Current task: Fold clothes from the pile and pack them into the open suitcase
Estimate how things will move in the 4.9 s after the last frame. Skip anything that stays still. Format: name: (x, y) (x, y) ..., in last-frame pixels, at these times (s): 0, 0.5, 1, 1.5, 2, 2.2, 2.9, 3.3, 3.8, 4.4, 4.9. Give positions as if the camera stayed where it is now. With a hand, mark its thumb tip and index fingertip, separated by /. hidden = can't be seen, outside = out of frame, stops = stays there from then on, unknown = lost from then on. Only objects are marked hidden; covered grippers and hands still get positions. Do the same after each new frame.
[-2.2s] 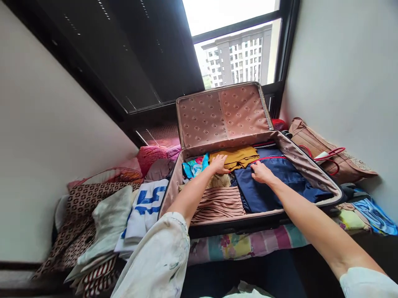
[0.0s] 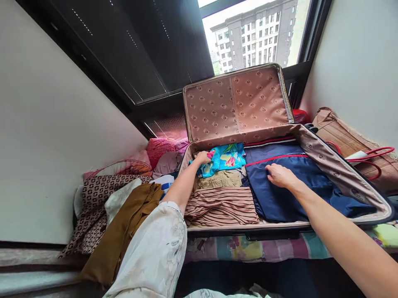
turquoise floral garment: (223, 158) (139, 159) (130, 208) (134, 188) stops
pink-brown striped garment: (221, 206) (221, 206) (221, 206) (224, 203) (193, 199) (128, 201) (117, 227) (120, 229) stops
khaki shorts: (220, 180) (220, 180) (220, 180) (220, 180) (220, 180) (220, 180) (220, 180) (222, 194) (211, 196) (213, 167) (212, 166)
left hand: (212, 162)/(210, 158) (118, 166)/(120, 159) (101, 230)/(93, 224) (211, 203)/(213, 192) (178, 202)/(182, 186) (103, 216)/(110, 196) (140, 207)/(143, 199) (213, 197)/(214, 177) (201, 191)/(205, 186) (225, 165)/(220, 158) (224, 203)/(229, 182)
right hand: (268, 176)/(266, 173) (272, 173)/(267, 169) (272, 174)/(268, 168) (271, 174)/(266, 168) (271, 174)/(266, 169) (271, 174)/(266, 169) (271, 174)/(267, 169) (271, 175)/(266, 169) (270, 176)/(265, 169) (270, 176)/(265, 169) (276, 176)/(268, 162)

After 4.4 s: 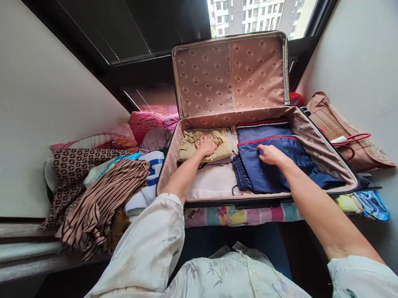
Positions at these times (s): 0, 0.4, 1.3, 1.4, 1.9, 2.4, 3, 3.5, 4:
navy shorts with red stripe: (277, 164) (274, 164) (270, 167) (269, 167) (276, 164) (275, 160) (264, 134) (270, 136) (271, 131)
navy garment with red and white trim: (264, 131) (264, 131) (264, 131) (264, 131) (264, 131) (264, 131) hidden hidden (272, 145)
left hand: (217, 144)/(212, 137) (214, 179)/(221, 161) (216, 176)/(222, 156) (217, 176)/(222, 156) (217, 178)/(221, 156) (215, 174)/(221, 156) (214, 173)/(221, 156) (213, 170)/(219, 151) (208, 166)/(212, 149)
right hand: (260, 156)/(256, 150) (265, 157)/(259, 143) (286, 169)/(277, 167) (286, 170)/(270, 164) (276, 159)/(264, 147) (288, 145)/(280, 138) (264, 136)/(261, 123) (249, 152)/(248, 136) (259, 130)/(261, 133)

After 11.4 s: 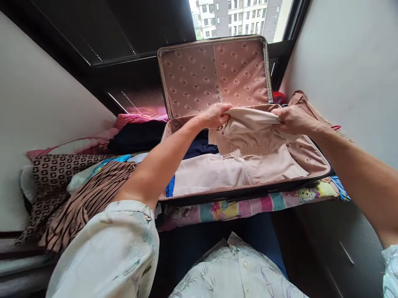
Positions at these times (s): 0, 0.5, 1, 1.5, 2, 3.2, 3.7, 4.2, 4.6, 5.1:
cream folded garment: (252, 130) (205, 172) (211, 173) (211, 173) (211, 173) hidden hidden hidden hidden hidden
beige folded trousers: hidden (249, 138) (249, 138) (248, 136) (242, 127) (202, 168) (207, 170) (209, 172) (214, 171) (211, 175)
right hand: (276, 126)/(272, 124) (229, 183)/(221, 178) (250, 153)/(238, 144) (246, 141)/(242, 140) (239, 116)/(235, 116) (231, 186)/(225, 185) (236, 165)/(236, 156) (236, 174)/(228, 174) (242, 165)/(239, 165) unknown

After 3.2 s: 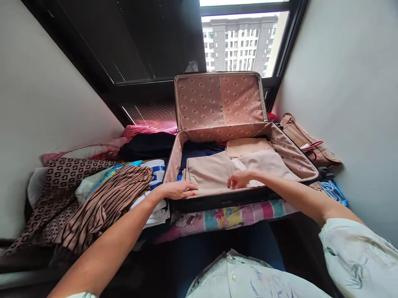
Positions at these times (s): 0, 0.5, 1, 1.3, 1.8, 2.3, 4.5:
beige folded trousers: (211, 172) (213, 176) (216, 178) (221, 176) (218, 180) stops
left hand: (192, 196)/(198, 196) (202, 172)/(202, 157) (214, 179)/(219, 170) (216, 183)/(220, 179) (215, 189)/(224, 176) (215, 184)/(216, 179) (210, 188)/(214, 179)
right hand: (236, 190)/(230, 190) (239, 173)/(238, 165) (240, 181)/(232, 181) (245, 173)/(242, 173) unknown

